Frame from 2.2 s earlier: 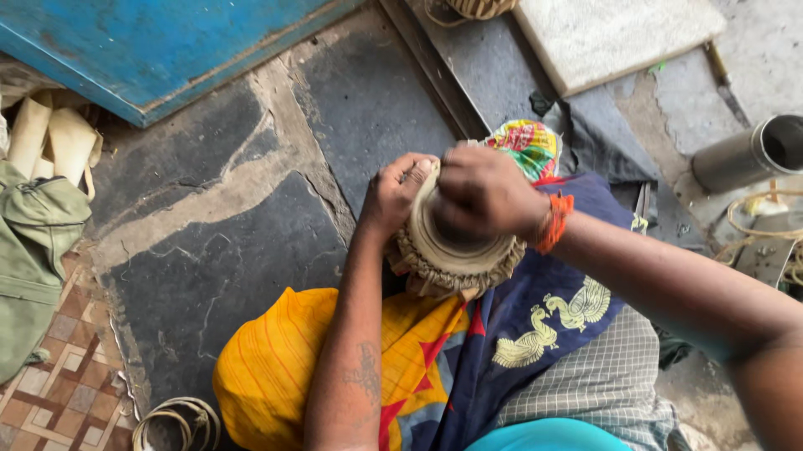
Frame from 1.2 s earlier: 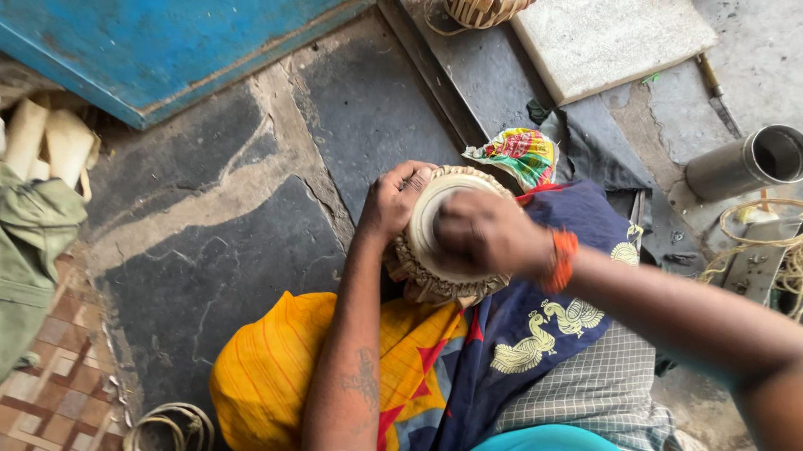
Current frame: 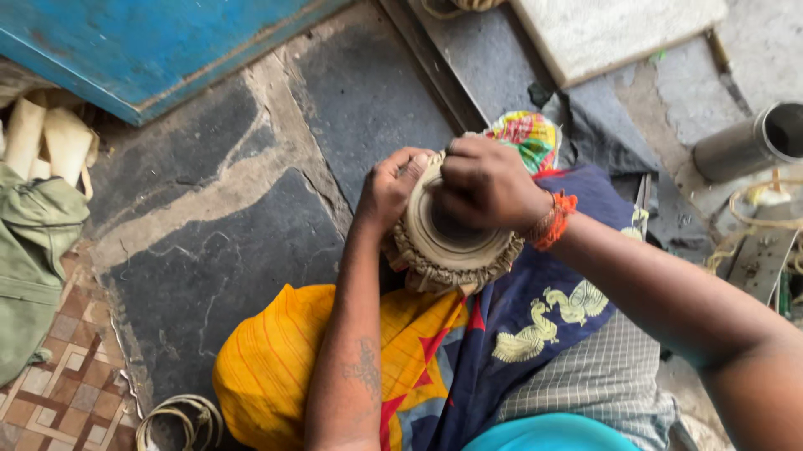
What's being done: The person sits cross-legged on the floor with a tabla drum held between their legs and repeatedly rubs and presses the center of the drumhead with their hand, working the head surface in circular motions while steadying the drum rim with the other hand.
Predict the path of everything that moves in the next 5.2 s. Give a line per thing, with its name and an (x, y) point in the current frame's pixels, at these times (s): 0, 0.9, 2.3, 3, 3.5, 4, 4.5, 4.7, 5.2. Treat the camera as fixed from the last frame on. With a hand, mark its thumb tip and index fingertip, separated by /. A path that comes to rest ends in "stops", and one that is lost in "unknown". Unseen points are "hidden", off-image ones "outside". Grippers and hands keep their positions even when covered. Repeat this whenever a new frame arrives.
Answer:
left hand: (423, 158)/(431, 159) (425, 155)/(433, 159) (420, 156)/(427, 153) (423, 158)/(432, 159) (420, 158)/(430, 160) (417, 157)/(421, 159) (408, 154)/(400, 164) (392, 154)/(382, 174) (422, 160)/(422, 159)
right hand: (435, 213)/(458, 202) (434, 214)/(457, 204) (418, 211)/(437, 197) (413, 273)/(427, 258) (418, 266)/(418, 253) (435, 237)/(420, 218) (401, 246)/(405, 224) (419, 231)/(431, 216) (415, 267)/(417, 252)

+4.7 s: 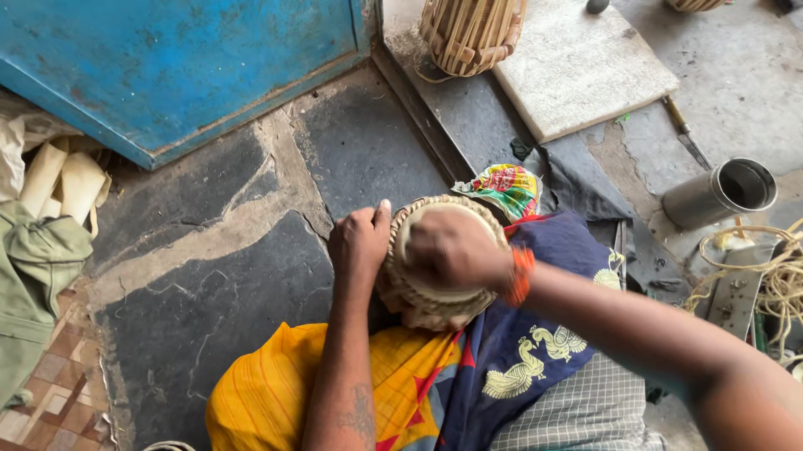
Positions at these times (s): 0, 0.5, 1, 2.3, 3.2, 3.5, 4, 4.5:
left hand: (387, 203)/(377, 221) (414, 208)/(415, 207) (433, 221)/(431, 202) (424, 211)/(431, 203) stops
right hand: (412, 274)/(423, 260) (407, 308)/(410, 294) (420, 339)/(441, 320) (434, 306)/(459, 294) (414, 281)/(434, 270) (431, 321)/(453, 307) (425, 276)/(449, 273) (434, 272)/(457, 261)

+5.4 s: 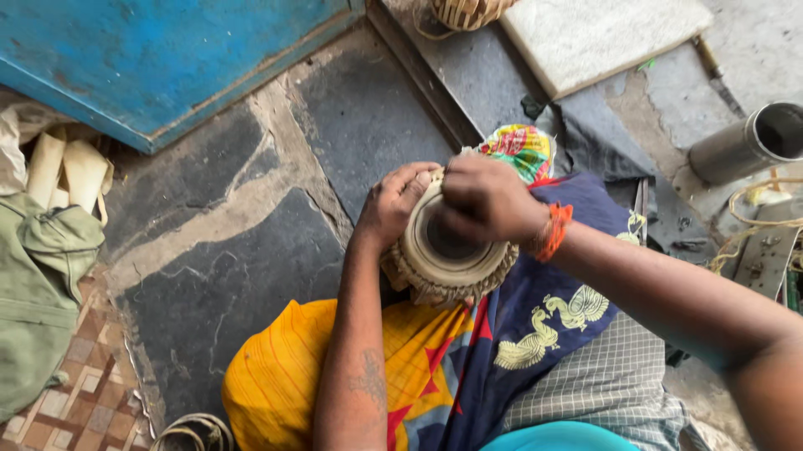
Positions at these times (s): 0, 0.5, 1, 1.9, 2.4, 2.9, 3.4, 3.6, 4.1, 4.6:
right hand: (441, 232)/(464, 219) (440, 261)/(444, 245) (433, 277)/(448, 262) (435, 273)/(451, 260) (439, 285)/(463, 272) (437, 297)/(467, 288) (421, 300)/(444, 288) (417, 239)/(427, 228) (403, 259)/(397, 249) (427, 284)/(421, 271)

